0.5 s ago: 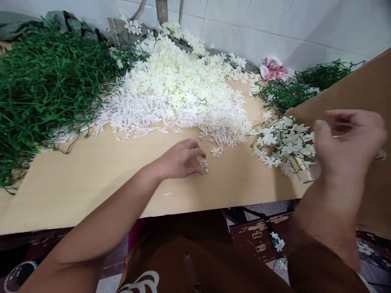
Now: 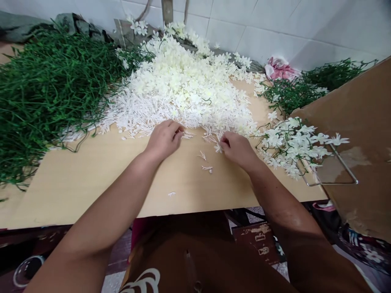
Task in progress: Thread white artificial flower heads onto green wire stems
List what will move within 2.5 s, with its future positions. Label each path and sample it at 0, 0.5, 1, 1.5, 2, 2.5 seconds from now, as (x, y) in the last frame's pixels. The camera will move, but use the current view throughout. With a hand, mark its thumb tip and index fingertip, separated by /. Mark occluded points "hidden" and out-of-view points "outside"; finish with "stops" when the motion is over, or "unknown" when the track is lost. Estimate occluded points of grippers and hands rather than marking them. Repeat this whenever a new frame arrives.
white artificial flower head: hidden hidden hidden (178, 115) (195, 133) (195, 135)
small bunch of white plastic stamens: (220, 142) (217, 127) (215, 127) (216, 126) (208, 137) (207, 138)
left hand: (181, 132)/(182, 133) (199, 149)/(198, 150) (174, 115)/(178, 111) (174, 111)/(173, 112) (193, 133)/(191, 132) (195, 133)/(195, 131)
right hand: (222, 143)/(221, 145) (216, 128)/(216, 126) (213, 130)/(216, 129) (215, 125)/(217, 129) (201, 132)/(200, 137) (196, 135)/(197, 138)

